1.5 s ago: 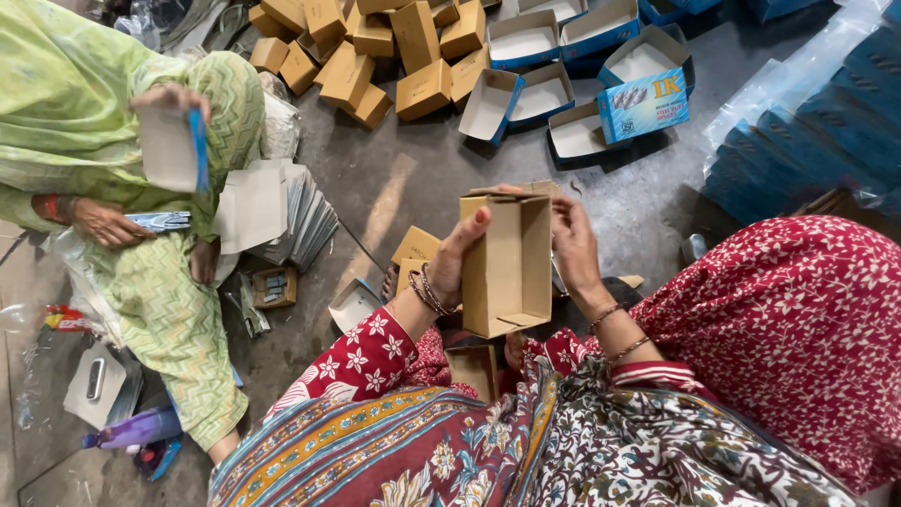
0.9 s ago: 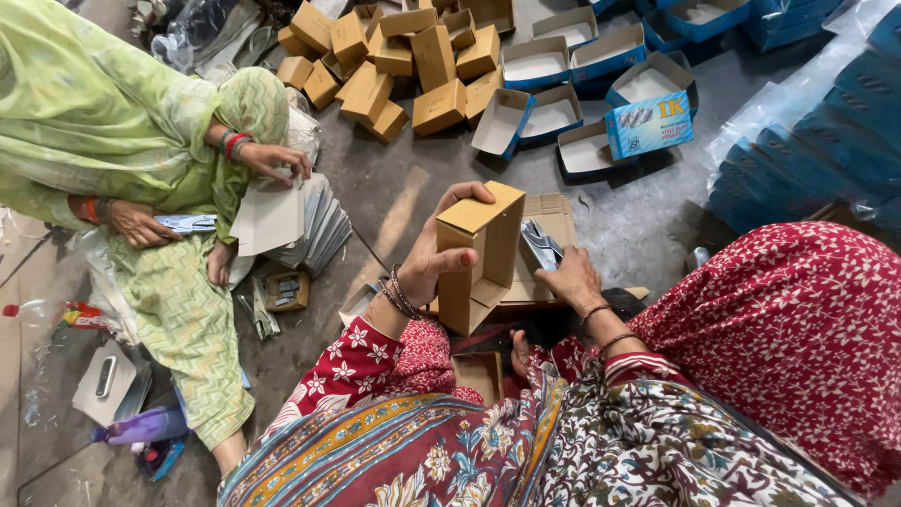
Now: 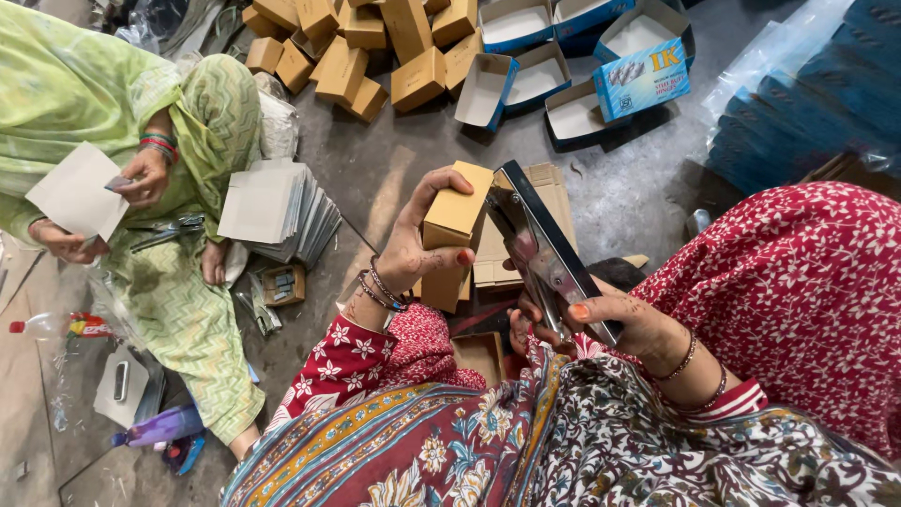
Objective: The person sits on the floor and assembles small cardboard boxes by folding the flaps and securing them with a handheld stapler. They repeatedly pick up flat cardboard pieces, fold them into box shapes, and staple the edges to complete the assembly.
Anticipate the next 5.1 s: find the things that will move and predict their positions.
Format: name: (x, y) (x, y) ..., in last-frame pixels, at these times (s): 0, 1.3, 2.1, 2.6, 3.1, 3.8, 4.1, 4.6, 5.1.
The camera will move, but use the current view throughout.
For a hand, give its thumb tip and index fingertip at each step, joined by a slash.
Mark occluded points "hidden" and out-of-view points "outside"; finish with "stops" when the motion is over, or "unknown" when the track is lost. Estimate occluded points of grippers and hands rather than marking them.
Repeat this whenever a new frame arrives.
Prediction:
black and chrome stapler: (546, 251) (530, 293) (548, 272) (561, 271) (555, 258) (538, 234) (589, 217) (550, 201) (557, 202)
small brown cardboard box: (455, 232) (462, 234) (437, 274) stops
small brown cardboard box folded from a flat sheet: (528, 218) (528, 218) (528, 218) (528, 218) (528, 218) (528, 218) (528, 218) (528, 218) (513, 200)
left hand: (475, 263)/(465, 191) (481, 281)/(476, 215) (461, 283)/(457, 228) outside/(299, 440) (200, 350)/(200, 303) (394, 423)/(406, 403) (430, 385)/(456, 401) (495, 238)/(486, 220) (497, 236)/(492, 224)
right hand: (579, 312)/(520, 255) (566, 365)/(503, 326) (543, 309)/(522, 287) (555, 293)/(542, 278) (546, 282)/(530, 276) (527, 252)/(521, 247) (558, 237)/(563, 236) (535, 231)/(551, 205) (541, 229)/(553, 213)

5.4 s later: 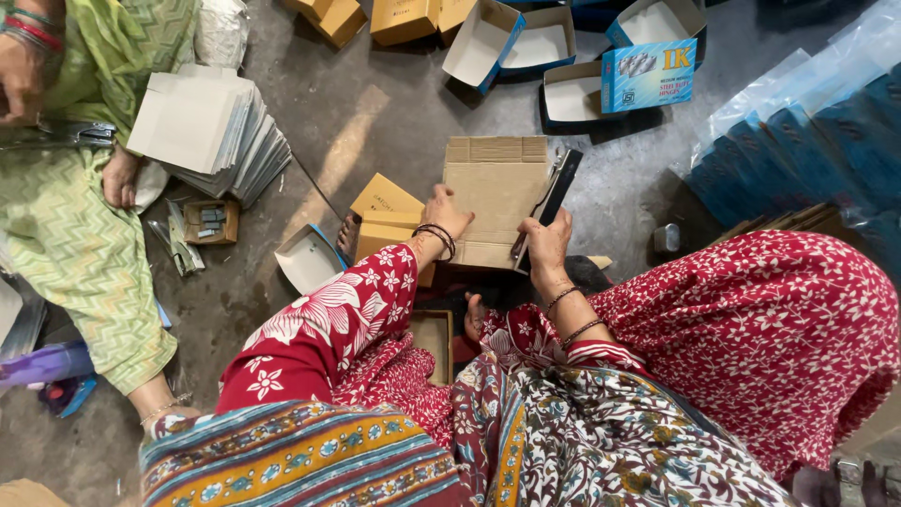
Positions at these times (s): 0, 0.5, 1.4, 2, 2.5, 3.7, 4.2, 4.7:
black and chrome stapler: (549, 204) (524, 211) hidden hidden (563, 233) (588, 248) (568, 287) (541, 296)
small brown cardboard box folded from a flat sheet: (494, 199) (453, 146) (546, 296) (554, 316) (533, 329) (465, 243) (485, 251) (492, 255)
left hand: (472, 212)/(450, 188) (417, 154)/(408, 128) (513, 226)/(528, 218) (565, 235)/(571, 214) (549, 280)/(574, 230) (467, 286)/(477, 191) (489, 305)/(508, 225) (496, 318)/(517, 238)
right hand: (524, 224)/(538, 212) (510, 245)/(539, 209) (610, 240)/(608, 213) (569, 254)/(591, 241) (564, 259)/(570, 240) (616, 295)/(541, 254) (581, 360)/(532, 315) (526, 350)/(515, 343)

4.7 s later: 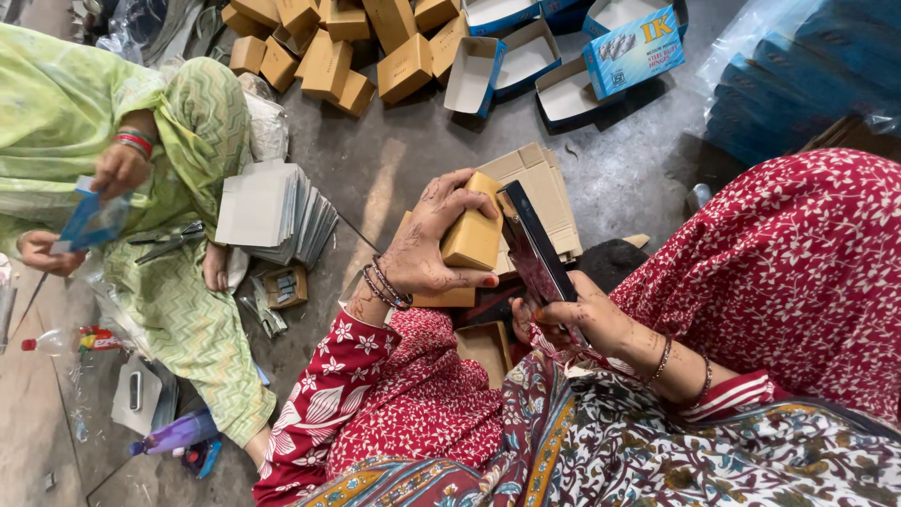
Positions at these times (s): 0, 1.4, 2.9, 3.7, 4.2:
black and chrome stapler: (538, 261) hidden (524, 199) (524, 199) (529, 218)
small brown cardboard box folded from a flat sheet: (470, 230) (494, 188) (498, 265) (507, 274) (466, 245)
left hand: (493, 284)/(489, 210) (472, 239)/(418, 124) (487, 227)/(498, 193) (487, 223)/(518, 209) (457, 277)/(474, 203)
right hand: (539, 314)/(531, 312) (520, 235)/(534, 215) (529, 249)/(535, 217) (550, 212)/(546, 197) (521, 254)/(551, 214)

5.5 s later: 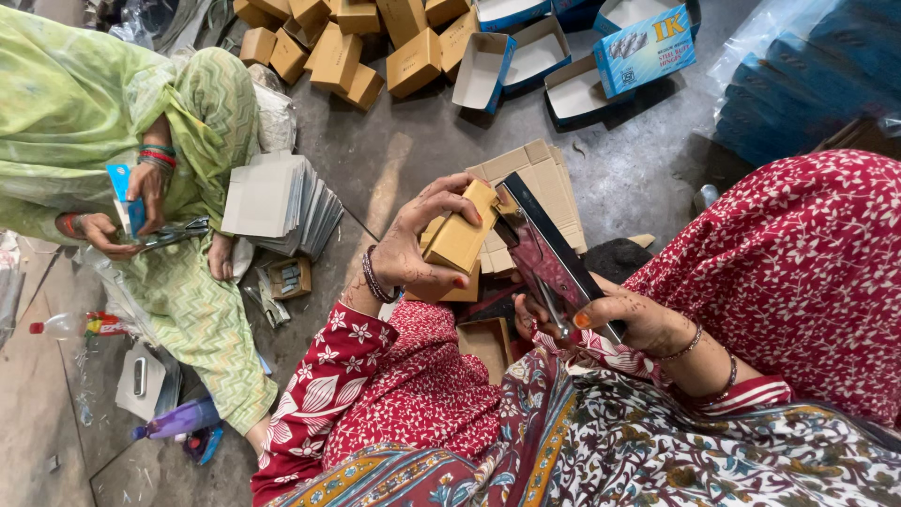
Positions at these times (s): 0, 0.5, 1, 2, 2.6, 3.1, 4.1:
black and chrome stapler: (552, 256) (540, 276) (526, 298) (580, 224) (537, 184) (539, 182) hidden
small brown cardboard box folded from a flat sheet: (459, 232) (472, 247) (472, 237) (406, 232) (390, 207) stops
small brown cardboard box folded from a flat sheet: (535, 201) (535, 201) (535, 201) (535, 201) (535, 201) (498, 188) (472, 172)
left hand: (468, 286)/(474, 219) (470, 290)/(485, 220) (475, 276)/(489, 212) (462, 255)/(460, 224) (489, 237)/(483, 216) (490, 228)/(481, 204) (422, 180)/(393, 136)
right hand: (581, 318)/(526, 286) (544, 335)/(528, 325) (549, 368)/(514, 333) (552, 259)/(555, 235) (522, 222)/(549, 199) (522, 219)/(548, 197) (562, 170)/(545, 162)

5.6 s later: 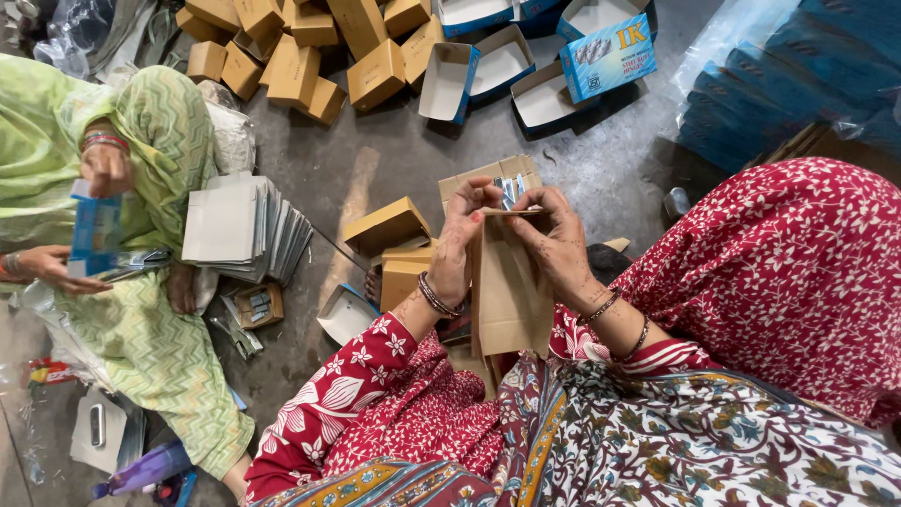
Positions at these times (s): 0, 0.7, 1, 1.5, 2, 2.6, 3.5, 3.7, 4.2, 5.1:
black and chrome stapler: (511, 194) (514, 212) (519, 210) (533, 251) (531, 270) (525, 280) (505, 312) (504, 303) (521, 226) (520, 202)
small brown cardboard box folded from a flat sheet: (511, 282) (455, 261) (436, 259) (427, 250) (449, 252) (458, 254) (449, 255) (448, 250) (464, 208) (485, 258)
left hand: (485, 218)/(492, 183) (440, 234)/(448, 191) (416, 241)/(422, 196) (428, 273)/(425, 206) (465, 300)/(462, 230) (476, 307)/(472, 238) (465, 299)/(461, 239) (465, 288)/(458, 228) (446, 256)/(391, 163) (482, 241)/(510, 173)
right hand: (511, 221)/(517, 209) (507, 256)/(526, 202) (516, 248)/(547, 206) (570, 295)/(502, 265) (555, 324)/(509, 302) (548, 331)/(512, 323) (515, 361)/(516, 354) (509, 350)/(501, 340) (513, 253)/(532, 215) (541, 241)/(519, 229)

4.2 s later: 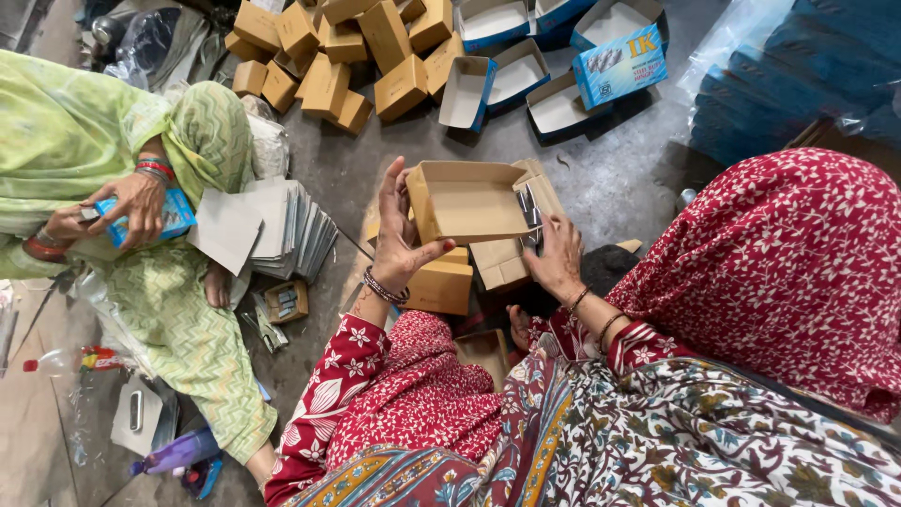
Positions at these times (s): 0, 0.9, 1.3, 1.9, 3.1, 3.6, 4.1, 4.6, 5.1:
black and chrome stapler: (531, 220) (523, 190) (523, 190) (523, 190) (529, 217) (528, 234) (526, 242) (515, 269) (509, 289)
small brown cardboard box folded from a flat sheet: (474, 201) (495, 250) (515, 261) (501, 268) (453, 249) (427, 233) (439, 228) stops
left hand: (455, 247)/(402, 157) (489, 232)/(516, 164) (475, 240)/(517, 212) (484, 227)/(496, 189) (447, 236)/(457, 189) (424, 241)/(427, 193) (451, 262)/(448, 210) (470, 275)/(464, 220) (459, 269)/(457, 218)
right hand: (525, 247)/(544, 210) (549, 232)/(528, 222) (562, 215)/(533, 211) (518, 244)/(533, 228) (526, 252)/(554, 214) (570, 277)/(492, 254) (553, 297)/(497, 269) (516, 319)/(499, 312) (526, 349)/(500, 319)

